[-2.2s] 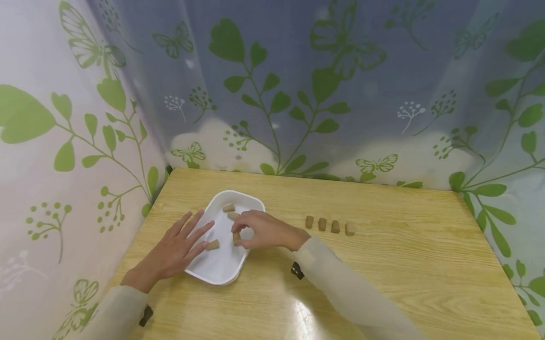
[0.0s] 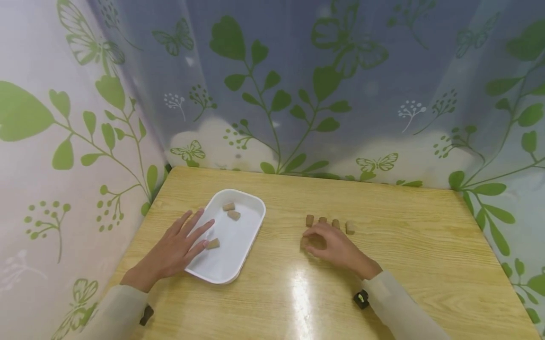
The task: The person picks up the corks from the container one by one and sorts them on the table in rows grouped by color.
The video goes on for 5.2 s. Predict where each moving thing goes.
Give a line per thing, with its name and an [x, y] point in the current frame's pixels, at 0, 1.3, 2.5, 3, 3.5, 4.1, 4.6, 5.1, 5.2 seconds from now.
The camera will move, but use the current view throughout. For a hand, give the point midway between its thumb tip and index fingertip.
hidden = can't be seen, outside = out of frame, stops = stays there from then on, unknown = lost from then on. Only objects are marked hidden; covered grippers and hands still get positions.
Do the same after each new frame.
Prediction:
white plastic tray: [227, 236] [227, 236] [227, 236] [227, 236] [228, 237] [232, 240] [236, 241] stops
right hand: [304, 239] [305, 238] [305, 236] [297, 229] [285, 226] [266, 225] [250, 228] [240, 231] [238, 232]

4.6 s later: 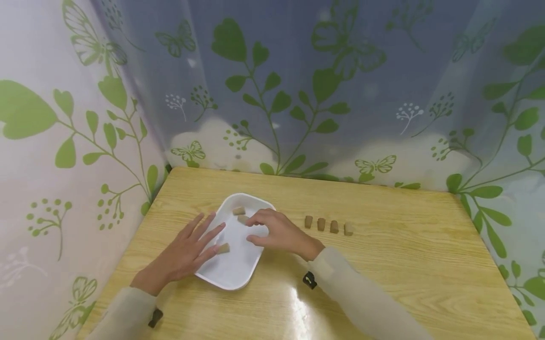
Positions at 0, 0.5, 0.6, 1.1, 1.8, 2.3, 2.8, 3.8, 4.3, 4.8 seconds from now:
light tan cork: [223, 248] [223, 248] [223, 248] [223, 248] [224, 246] [225, 246] [228, 249] [238, 242] [253, 234] [264, 231]
right hand: [249, 228] [240, 231] [237, 231] [229, 236] [227, 242] [229, 247] [230, 248] [240, 240] [252, 233] [262, 230]

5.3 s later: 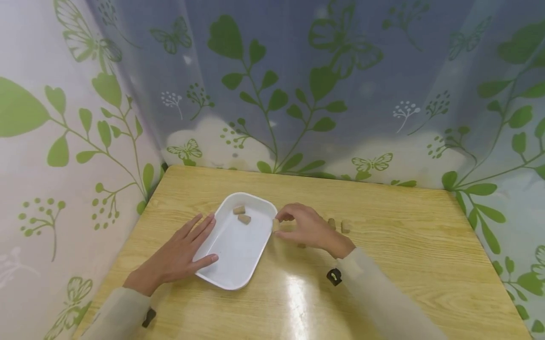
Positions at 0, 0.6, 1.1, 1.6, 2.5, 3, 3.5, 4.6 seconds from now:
light tan cork: [275, 226] [294, 230] [305, 231] [313, 236] [318, 242] stops
right hand: [276, 225] [293, 227] [303, 229] [311, 234] [315, 239] stops

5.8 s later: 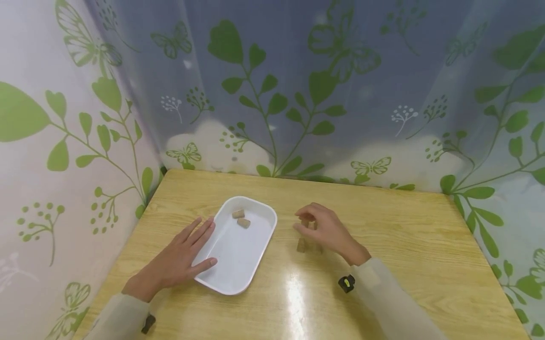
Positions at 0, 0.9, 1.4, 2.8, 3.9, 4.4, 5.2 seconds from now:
right hand: [294, 218] [264, 218] [256, 218] [246, 221] [242, 217] [245, 221] [249, 220]

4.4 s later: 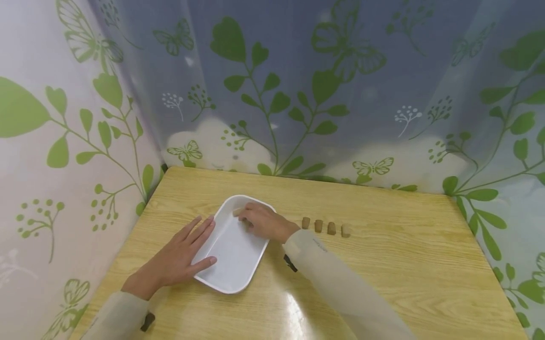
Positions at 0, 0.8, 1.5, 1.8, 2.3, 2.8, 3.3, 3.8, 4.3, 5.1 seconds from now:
light tan cork: [247, 224] [251, 221] [279, 218] [294, 218] [310, 224] [325, 233] [332, 243] [332, 247] stops
right hand: [245, 220] [250, 219] [278, 216] [291, 217] [308, 221] [322, 230] [329, 239] [329, 244] stops

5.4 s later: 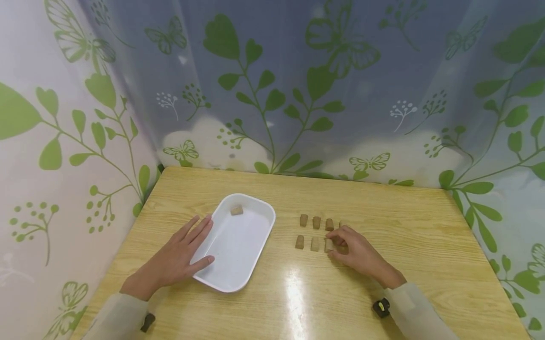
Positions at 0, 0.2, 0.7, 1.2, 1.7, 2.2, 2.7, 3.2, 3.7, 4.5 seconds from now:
right hand: [325, 242] [324, 242] [324, 233] [313, 223] [300, 216] [285, 210] [271, 207] [258, 209] [251, 208] [245, 210]

